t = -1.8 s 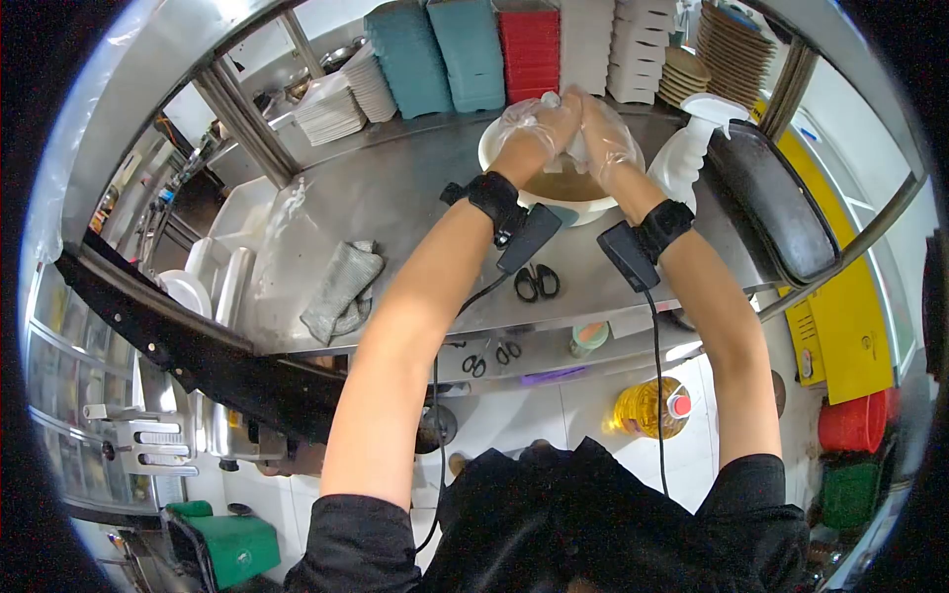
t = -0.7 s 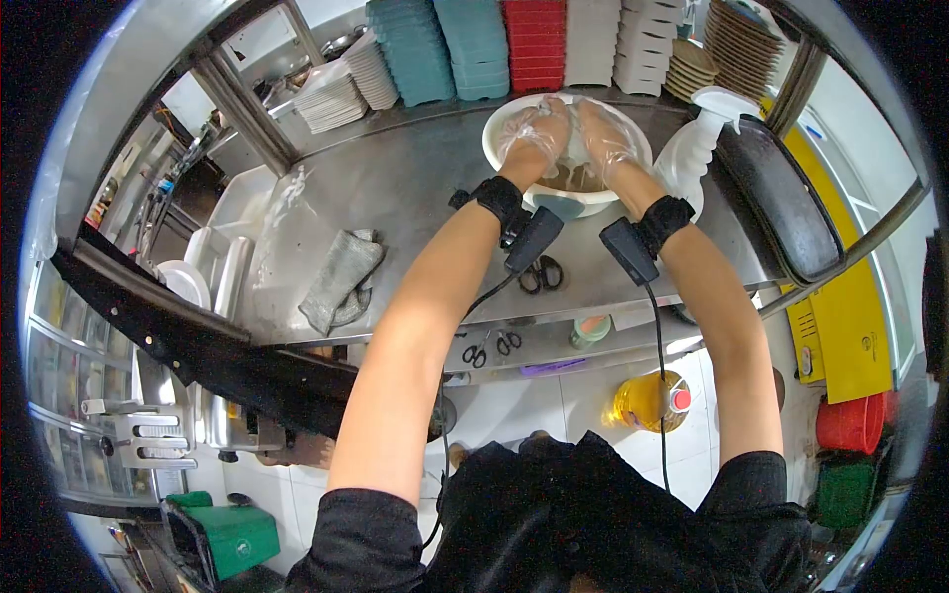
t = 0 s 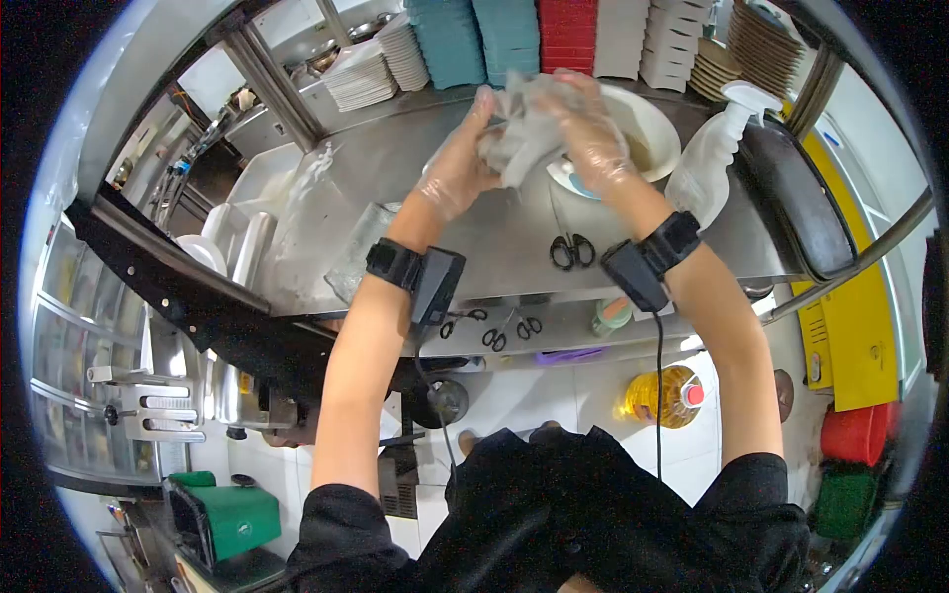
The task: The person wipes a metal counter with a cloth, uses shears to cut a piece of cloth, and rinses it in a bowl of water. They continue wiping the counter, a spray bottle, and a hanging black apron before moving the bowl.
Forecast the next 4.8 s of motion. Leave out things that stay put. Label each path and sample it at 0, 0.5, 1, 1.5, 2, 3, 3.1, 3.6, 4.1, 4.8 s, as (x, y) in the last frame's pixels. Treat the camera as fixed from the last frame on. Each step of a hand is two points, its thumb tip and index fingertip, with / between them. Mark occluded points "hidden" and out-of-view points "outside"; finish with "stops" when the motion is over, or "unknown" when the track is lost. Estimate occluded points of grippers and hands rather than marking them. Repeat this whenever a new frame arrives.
white cleaning cloth: (523, 130) (475, 210) (497, 186) (525, 131) (500, 100) (531, 194) (536, 208) (587, 279) (498, 281) (606, 255)
black-handled shears: (569, 242) (569, 242) (569, 242) (569, 242) (569, 242) (587, 275) (611, 274) (656, 264) (720, 304) (719, 322)
white plastic basin: (623, 142) (623, 142) (608, 121) stops
left hand: (491, 98)/(513, 112) (501, 233)/(464, 176) (526, 227)/(526, 186) (551, 154)/(551, 134) (522, 103)/(509, 102) (560, 233)/(556, 204) (566, 251)/(564, 218) (597, 313)/(634, 295) (493, 318)/(528, 308) (612, 295)/(627, 256)
right hand: (536, 92)/(554, 82) (531, 172)/(527, 129) (578, 147)/(575, 120) (601, 219)/(590, 190) (594, 236)/(584, 205) (598, 302)/(582, 284) (620, 304)/(609, 286) (677, 281)/(680, 258) (745, 317)/(743, 299) (729, 334)/(732, 318)

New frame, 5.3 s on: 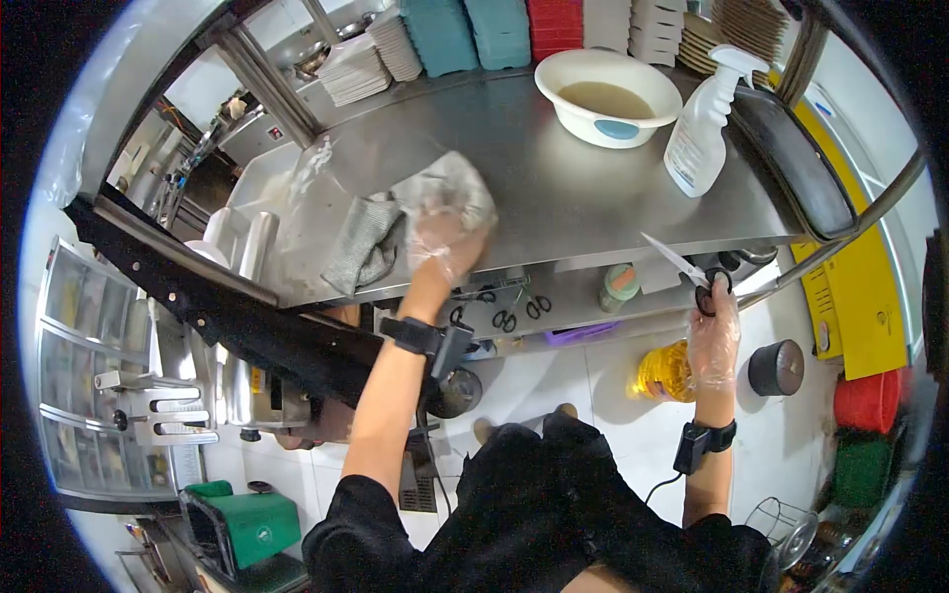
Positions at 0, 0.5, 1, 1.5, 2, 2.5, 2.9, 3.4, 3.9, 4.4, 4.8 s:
white cleaning cloth: (445, 200) (579, 209) (558, 217) (586, 222) (444, 172) stops
black-handled shears: (697, 277) (667, 221) (694, 314) (700, 312) (625, 295) (561, 287) (563, 288) (561, 293) (552, 284) (520, 278) (524, 277)
left hand: (492, 224)/(467, 210) (608, 246)/(603, 213) (579, 258)/(577, 227) (584, 261)/(597, 233) (445, 188)/(431, 167) (422, 226)/(414, 201) stops
right hand: (722, 286)/(712, 278) (679, 239)/(686, 237) (698, 328)/(695, 310) (723, 325)/(715, 312) (638, 307)/(641, 285) (562, 301)/(565, 284) (566, 305)/(564, 288) (566, 304)/(565, 286) (558, 294)/(556, 275) (522, 287)/(520, 273) (526, 285)/(527, 271)

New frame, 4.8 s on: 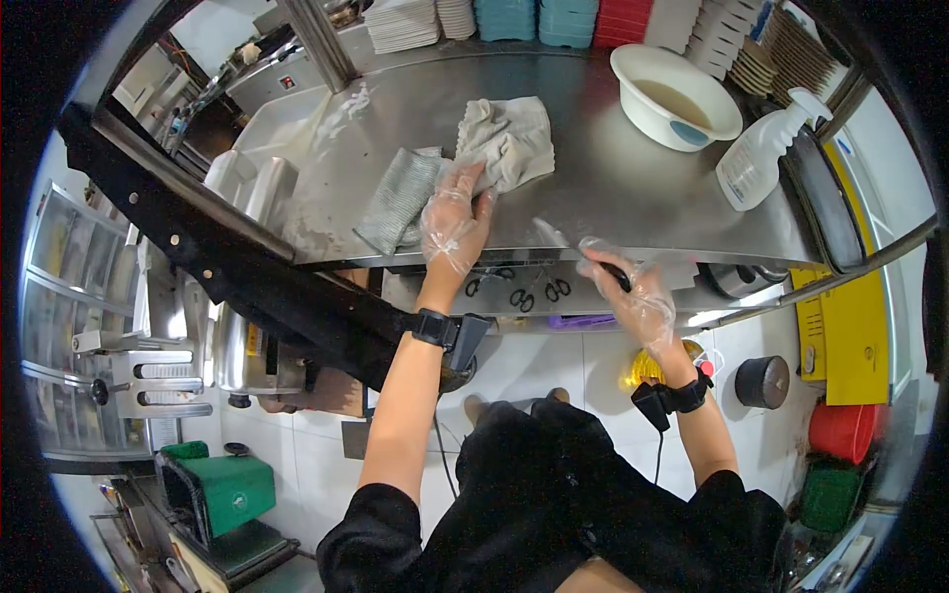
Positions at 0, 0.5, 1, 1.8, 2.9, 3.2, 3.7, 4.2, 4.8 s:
white cleaning cloth: (506, 142) (506, 142) (506, 142) (512, 136) (557, 231) (496, 229) (678, 233) (545, 217) (671, 230)
black-handled shears: (593, 261) (583, 268) (590, 281) (728, 276) (730, 288) (742, 305) (751, 289) (755, 297) (774, 299)
left hand: (488, 192)/(481, 164) (477, 192)/(478, 167) (472, 193)/(478, 169) (548, 176)/(523, 137) (537, 252)/(578, 250) (485, 258)/(510, 236) (683, 258)/(707, 235) (535, 262)/(559, 227) (682, 259)/(724, 245)
right hand: (594, 270)/(592, 255) (587, 275)/(585, 259) (591, 289)/(589, 271) (725, 275)/(722, 257) (728, 291)/(725, 274) (740, 317)/(740, 300) (749, 299)/(749, 281) (755, 308)/(756, 290) (774, 309)/(775, 291)

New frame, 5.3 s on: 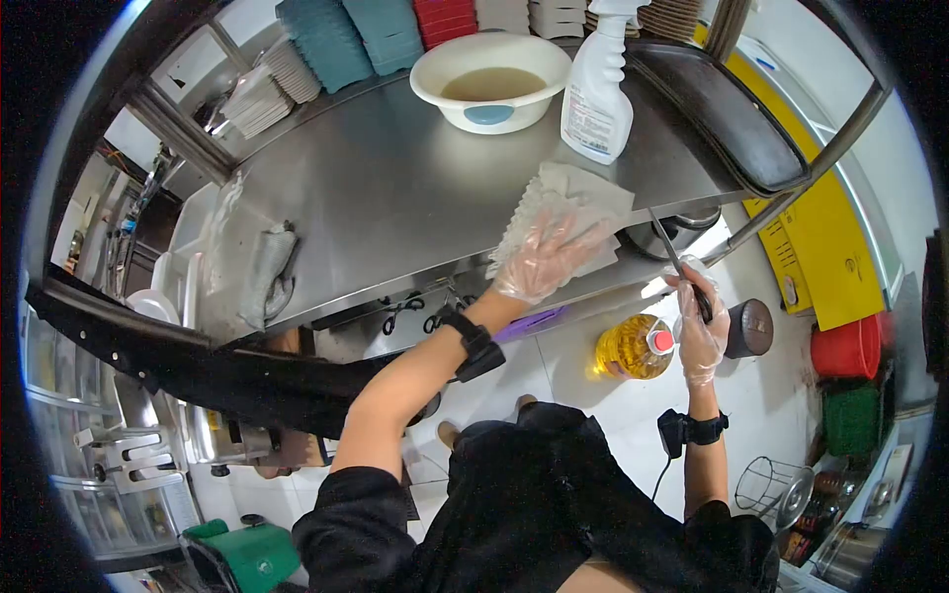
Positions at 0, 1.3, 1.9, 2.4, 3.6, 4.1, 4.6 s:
white cleaning cloth: (564, 221) (427, 177) stops
black-handled shears: (684, 276) (488, 237) (436, 248) (373, 253) (255, 347) (245, 353) (239, 352)
gray rag: (268, 274) (277, 233) (359, 165) stops
left hand: (572, 257)/(604, 237) (272, 248)/(267, 239) (319, 216)/(311, 195) (284, 267)/(284, 255) (247, 358)/(238, 345) (227, 379)/(212, 367) (225, 373)/(216, 362)
right hand: (685, 288)/(684, 266) (501, 251)/(496, 229) (440, 259)/(438, 243) (374, 262)/(381, 253) (262, 352)/(260, 337) (250, 354)/(245, 341) (246, 354)/(242, 341)

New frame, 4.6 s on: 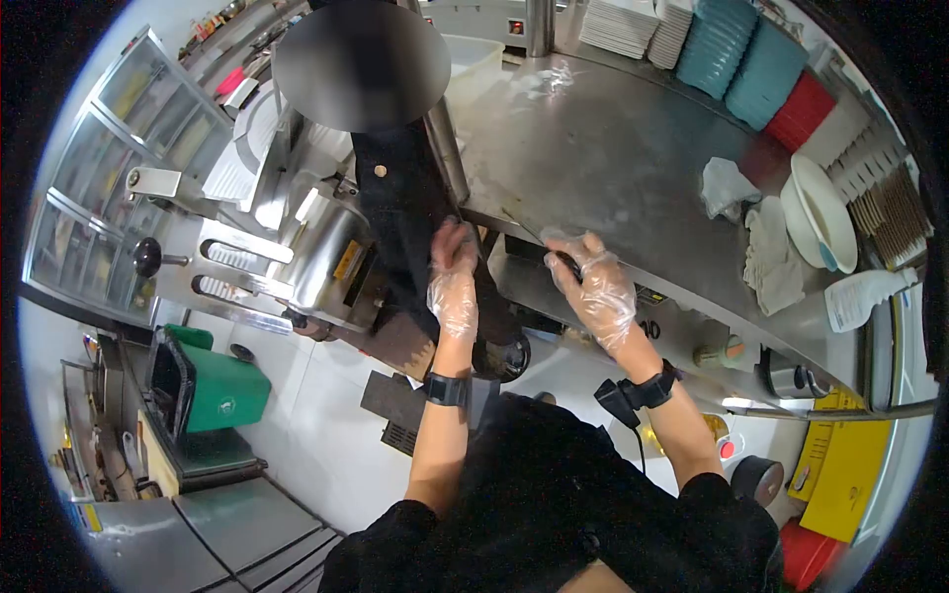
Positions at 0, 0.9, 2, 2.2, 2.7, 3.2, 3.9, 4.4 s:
white cleaning cloth: (773, 255) (773, 255) (625, 232) (583, 229) (581, 232) (558, 206) (536, 199) (520, 170)
black-handled shears: (552, 252) (706, 241) (713, 254) stops
left hand: (467, 246)/(451, 222) (480, 234)/(476, 225) (454, 235)/(452, 223) (442, 238)/(442, 224) (440, 235)/(440, 221) (443, 233)/(442, 220) (435, 233)/(437, 221) (457, 225)/(465, 218)
right hand: (557, 260)/(557, 241) (698, 263)/(709, 235) (629, 270)/(606, 222) (576, 262)/(531, 237) (563, 259)/(526, 240) (548, 217)/(506, 193) (533, 206)/(493, 193) (481, 167)/(458, 154)

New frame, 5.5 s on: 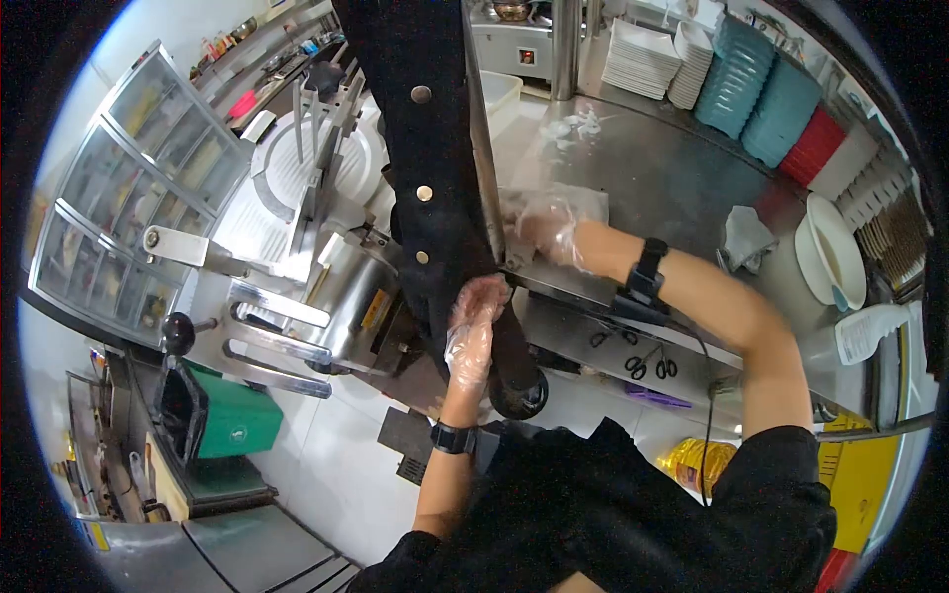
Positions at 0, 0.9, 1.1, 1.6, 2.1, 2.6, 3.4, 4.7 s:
white cleaning cloth: (549, 227) (556, 249) (530, 246) (512, 260) (481, 233) (466, 215) (586, 240) (570, 207)
left hand: (492, 290)/(499, 280) (504, 296)/(498, 269) (472, 291)/(445, 253) (453, 283)/(439, 251) (448, 282)/(440, 254) (455, 293)/(448, 259) (504, 299)/(500, 273) (590, 225)/(578, 199)
right hand: (507, 221)/(495, 210) (566, 259)/(538, 225) (562, 247)/(536, 176) (529, 256)/(513, 197) (475, 256)/(457, 244) (474, 222)/(446, 210) (595, 215)/(617, 186) (739, 314)/(744, 287)

